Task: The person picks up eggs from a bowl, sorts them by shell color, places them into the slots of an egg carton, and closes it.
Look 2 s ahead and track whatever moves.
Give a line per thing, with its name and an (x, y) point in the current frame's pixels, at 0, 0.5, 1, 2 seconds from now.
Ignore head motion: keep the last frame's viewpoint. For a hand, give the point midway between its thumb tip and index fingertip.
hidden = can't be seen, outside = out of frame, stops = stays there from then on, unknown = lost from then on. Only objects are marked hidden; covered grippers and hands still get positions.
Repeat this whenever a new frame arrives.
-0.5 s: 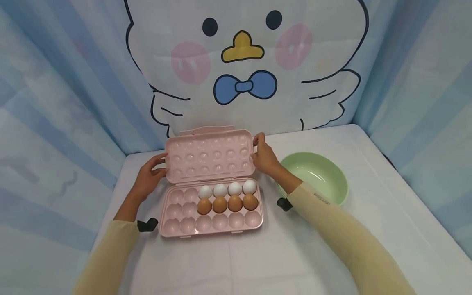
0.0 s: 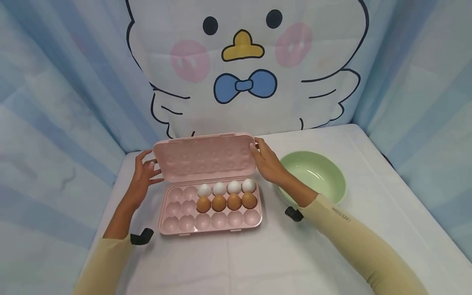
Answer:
pink egg carton lid: (206, 158) (205, 192) (209, 203) (209, 203)
left hand: (156, 156) (168, 188) (186, 208) (196, 217)
right hand: (250, 142) (240, 182) (229, 205) (229, 212)

